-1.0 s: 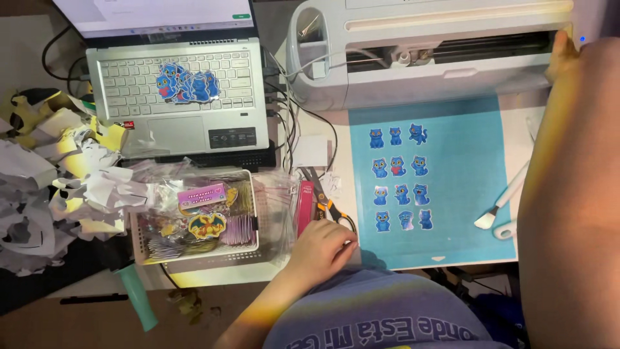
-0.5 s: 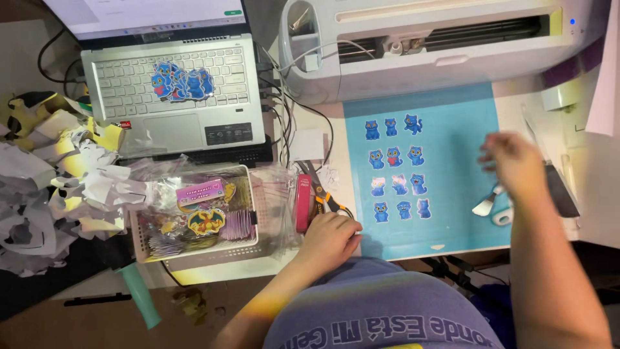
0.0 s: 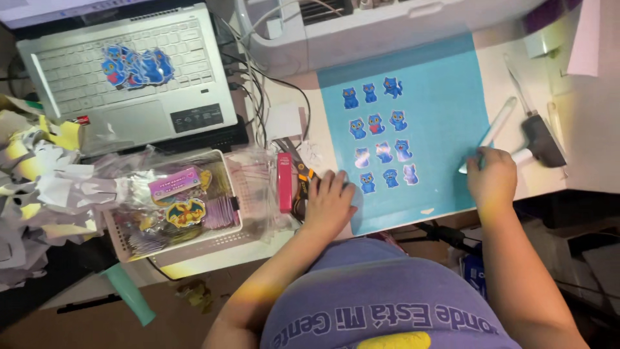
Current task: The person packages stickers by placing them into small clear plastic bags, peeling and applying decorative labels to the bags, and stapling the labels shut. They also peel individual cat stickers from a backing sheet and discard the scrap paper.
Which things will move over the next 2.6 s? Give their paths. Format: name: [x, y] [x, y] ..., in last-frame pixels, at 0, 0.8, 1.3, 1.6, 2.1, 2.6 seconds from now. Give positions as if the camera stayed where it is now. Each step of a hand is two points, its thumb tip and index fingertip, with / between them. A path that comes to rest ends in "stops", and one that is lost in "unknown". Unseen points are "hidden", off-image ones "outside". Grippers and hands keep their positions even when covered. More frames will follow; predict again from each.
white craft spatula: [490, 134] [490, 128] [462, 117] [441, 131] [452, 138] [441, 134]
left hand: [353, 211]/[350, 190] [344, 207]/[344, 185] [360, 215]/[358, 191] [360, 214]/[362, 198] [368, 223]/[370, 202] [368, 222]/[370, 202]
right hand: [469, 161]/[478, 153] [477, 145]/[488, 136] [444, 131]/[435, 131] [409, 157]/[412, 151] [414, 156]/[413, 147] [409, 158]/[408, 153]

